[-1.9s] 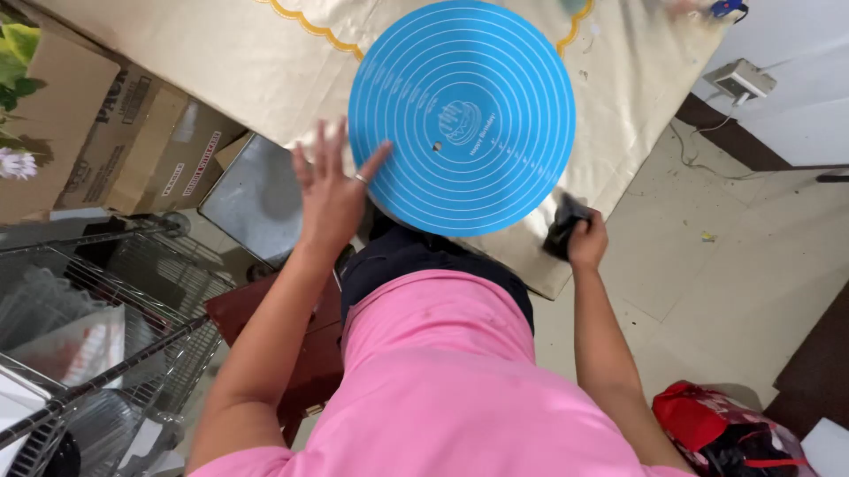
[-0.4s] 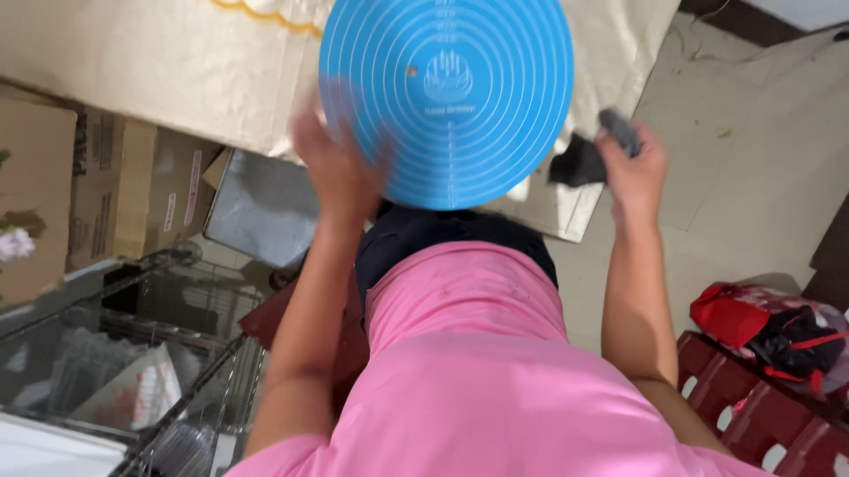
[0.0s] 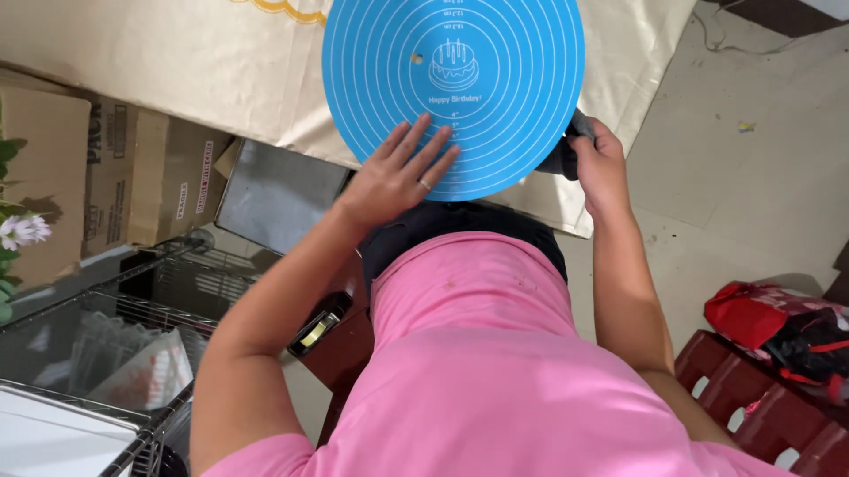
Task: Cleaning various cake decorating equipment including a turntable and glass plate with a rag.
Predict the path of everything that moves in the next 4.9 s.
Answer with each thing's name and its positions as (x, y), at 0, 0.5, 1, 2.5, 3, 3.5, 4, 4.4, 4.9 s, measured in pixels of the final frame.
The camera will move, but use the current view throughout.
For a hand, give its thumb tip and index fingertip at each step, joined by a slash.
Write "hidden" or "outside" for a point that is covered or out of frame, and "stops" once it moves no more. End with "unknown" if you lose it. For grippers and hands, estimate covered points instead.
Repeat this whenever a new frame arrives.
round blue silicone mat: (454, 69) (441, 74) (448, 65) (418, 187) (410, 206) (421, 199) (404, 167) (415, 166) (412, 183)
glass turntable with gold base: hidden hidden (448, 73) (431, 133) (428, 142) (432, 137) (416, 104) (423, 102) (424, 99)
dark gray rag: (566, 148) (568, 120) (565, 116) (542, 180) (543, 191) (542, 179) (538, 155) (549, 139) (543, 164)
left hand: (430, 169)/(455, 140) (412, 180)/(439, 157) (316, 38)/(326, 44) (295, 103)/(318, 126) (267, 109)/(293, 132) (267, 117)/(299, 141) (248, 84)/(282, 108) (267, 87)/(293, 108) (273, 105)/(300, 112)
right hand: (575, 138)/(565, 122) (590, 89)/(562, 80) (551, 91)/(547, 69) (546, 221)/(539, 195) (534, 222)/(540, 205) (537, 214)/(543, 195) (533, 185)/(536, 170) (535, 174)/(539, 166) (522, 188)/(525, 174)

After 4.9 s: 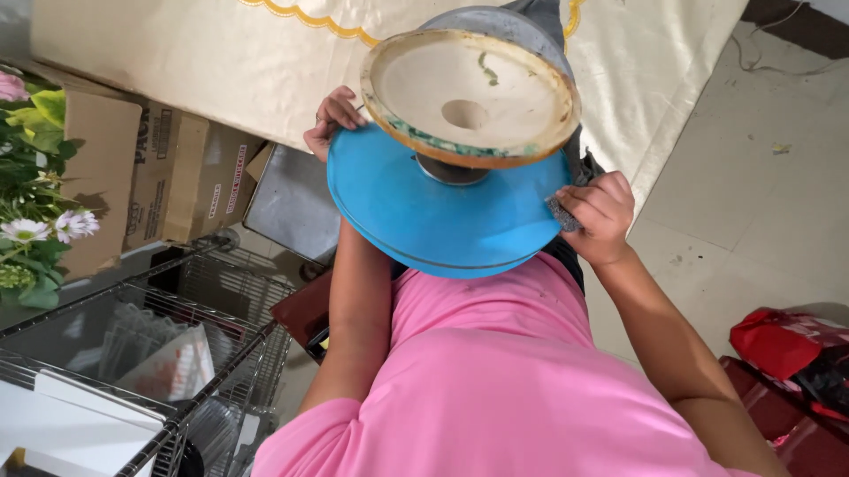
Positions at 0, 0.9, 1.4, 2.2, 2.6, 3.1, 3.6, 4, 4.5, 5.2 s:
round blue silicone mat: (448, 199) (438, 223) (441, 228) (387, 193) (379, 169) (528, 198) (438, 218) (429, 204) (399, 180) (391, 118)
glass turntable with gold base: (464, 119) (471, 131) (477, 129) (473, 137) (475, 143) (460, 138) (449, 124) (444, 109) (444, 92) (478, 65)
dark gray rag: (578, 186) (565, 194) (573, 188) (565, 180) (590, 192) (586, 134) (550, 154) (563, 125) (537, 136) (568, 118)
round gray metal turntable: (484, 86) (484, 86) (484, 86) (484, 86) (484, 86) (484, 86) (484, 86) (506, 97) (486, 101) (480, 108)
left hand: (321, 121)/(345, 127) (347, 127)/(368, 126) (354, 118)/(375, 112) (348, 127)/(367, 95) (366, 134)/(375, 93) (373, 174)/(377, 173) (373, 146)/(367, 138) (354, 135)/(334, 123) (368, 125)/(349, 116) (385, 67)/(378, 80)
right hand: (556, 208)/(561, 195) (547, 206)/(555, 205) (551, 203)/(560, 203) (550, 197)/(553, 190) (598, 210)/(593, 193) (572, 145)/(577, 125) (534, 177)/(527, 166) (546, 123)/(534, 106) (521, 147)/(516, 135) (571, 110)/(565, 90)

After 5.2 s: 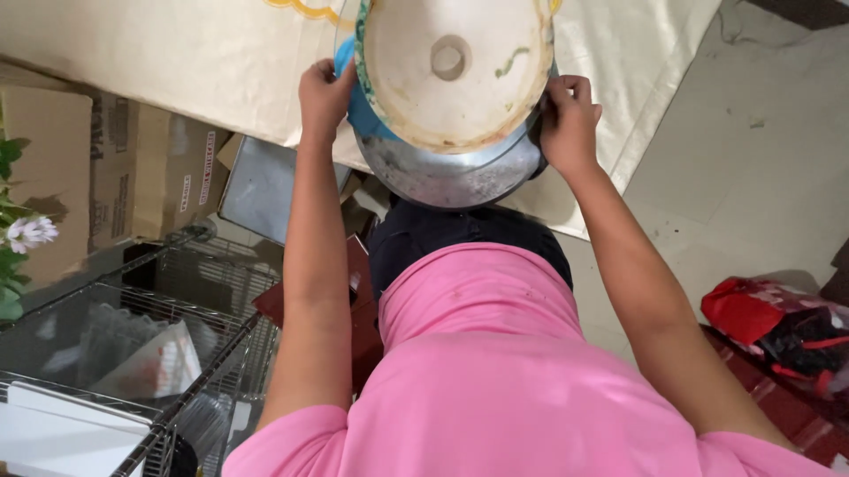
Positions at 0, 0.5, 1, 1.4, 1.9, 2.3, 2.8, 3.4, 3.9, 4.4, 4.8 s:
round blue silicone mat: (361, 113) (361, 128) (375, 110) (376, 96) (278, 81) (195, 123) (238, 264) (302, 339) (305, 318) stops
glass turntable with gold base: (450, 58) (438, 66) (460, 65) (473, 88) (488, 94) (488, 98) (480, 88) (479, 98) (486, 97) (497, 87) (464, 80)
dark gray rag: (544, 126) (574, 116) (574, 116) (574, 116) (574, 116) (574, 116) hidden hidden hidden hidden (591, 75)
left hand: (351, 59)/(344, 73) (357, 104)/(347, 118) (332, 100)/(355, 114) (332, 99)/(343, 96) (179, 97)/(193, 95) (111, 144)/(126, 144) (231, 323)/(239, 322) (301, 395)/(307, 394) (335, 376)/(339, 388) (316, 221)/(303, 212) (387, 140)/(373, 134)
right hand: (548, 106)/(542, 85) (571, 62)/(589, 38) (522, 89)/(509, 62) (538, 127)/(521, 95) (549, 132)/(532, 104) (546, 134)/(530, 104) (538, 121)/(519, 91) (530, 129)/(508, 94) (533, 132)/(512, 99) (630, 91)/(576, 76) (557, 112)/(562, 81)

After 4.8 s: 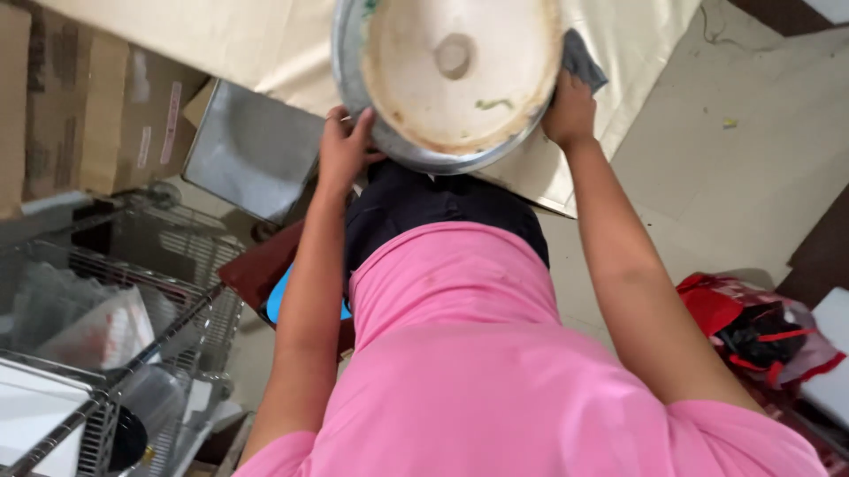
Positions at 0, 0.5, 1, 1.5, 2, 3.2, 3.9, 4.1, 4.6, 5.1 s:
glass turntable with gold base: (454, 57) (418, 65) (423, 62) (418, 66) (428, 80) (415, 54) (426, 62) (428, 65) (432, 84) (420, 82)
dark gray rag: (581, 61) (573, 71) (516, 122) (492, 148) hidden hidden hidden hidden (509, 157) (515, 131)
round gray metal turntable: (444, 69) (444, 69) (423, 70) (422, 70) (428, 83) (420, 70) (424, 74) (423, 75) (426, 83) (420, 84)
left hand: (370, 113)/(357, 106) (345, 133)/(333, 132) (326, 93)/(317, 78) (343, 63)/(315, 36) (283, 50)/(283, 32) (356, 144)/(345, 140) (342, 97)/(300, 63) (317, 68)/(285, 46) (347, 139)/(309, 108) (312, 57)/(291, 26)
right hand: (545, 102)/(552, 69) (568, 90)/(584, 62) (450, 167)/(451, 139) (418, 153)/(410, 126) (489, 84)/(516, 29) (493, 121)/(477, 87) (503, 82)/(506, 37) (507, 85)/(515, 40) (460, 161)/(446, 148) (471, 58)/(474, 7)

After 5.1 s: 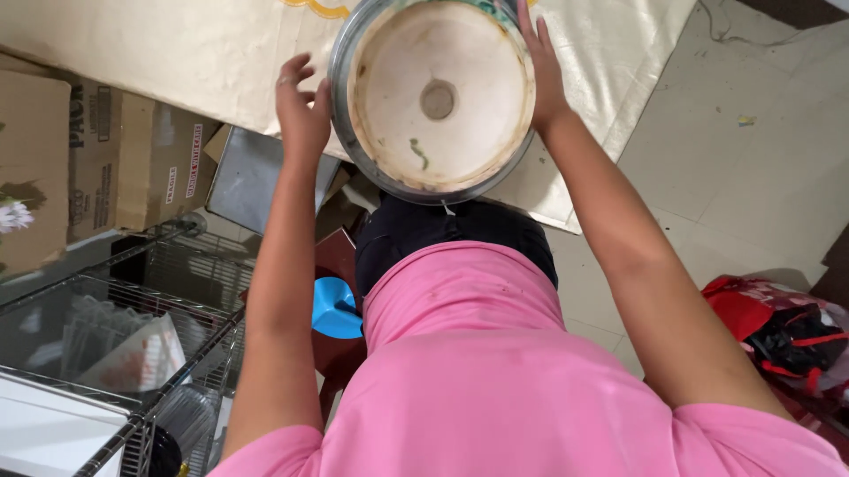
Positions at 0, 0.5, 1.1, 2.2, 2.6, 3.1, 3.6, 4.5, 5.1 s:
glass turntable with gold base: (438, 99) (437, 106) (430, 106) (435, 109) (457, 97) (457, 90) (454, 83) (461, 69) (462, 73)
dark gray rag: (534, 143) (539, 114) (559, 91) (533, 136) (559, 104) (548, 138) (538, 168) (560, 120) (477, 187)
round gray metal turntable: (436, 101) (438, 102) (438, 99) (438, 99) (453, 95) (446, 93) (439, 85) (451, 76) (453, 75)
left hand: (332, 85)/(312, 58) (374, 180)/(354, 162) (332, 73)/(329, 64) (330, 96)/(327, 94) (402, 183)/(393, 187) (352, 121)/(345, 111) (386, 152)/(348, 109) (387, 138)/(374, 103) (408, 153)/(421, 148)
right hand: (487, 72)/(486, 24) (474, 138)/(484, 97) (475, 87)/(479, 35) (500, 174)/(483, 160) (493, 128)/(515, 85) (489, 142)/(503, 100) (575, 140)/(568, 112) (595, 110)/(591, 80) (570, 128)/(497, 115)

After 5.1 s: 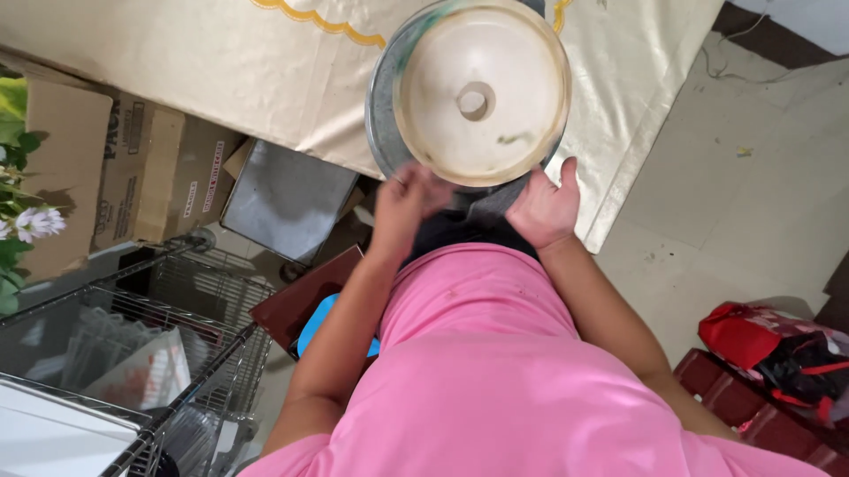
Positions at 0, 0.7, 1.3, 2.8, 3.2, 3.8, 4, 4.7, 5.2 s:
glass turntable with gold base: (475, 101) (472, 99) (465, 99) (470, 106) (476, 114) (460, 124) (459, 132) (477, 153) (519, 203)
dark gray rag: (488, 205) (531, 177) (570, 178) (550, 197) stops
round gray metal turntable: (467, 102) (467, 110) (453, 114) (473, 110) stops
left hand: (422, 173)/(434, 169) (386, 82)/(383, 62) (368, 147)/(359, 129) (371, 96)/(370, 92) (368, 89)/(370, 92) (371, 98)/(375, 96) (371, 100)/(374, 103) (340, 36)/(363, 63) (424, 109)/(397, 94)
right hand: (576, 154)/(506, 140) (602, 148)/(546, 123) (610, 118)/(588, 118) (542, 143)/(539, 143) (546, 151)/(538, 138) (550, 167)/(536, 160) (550, 168)/(538, 160) (578, 150)/(577, 141) (626, 160)/(627, 146)

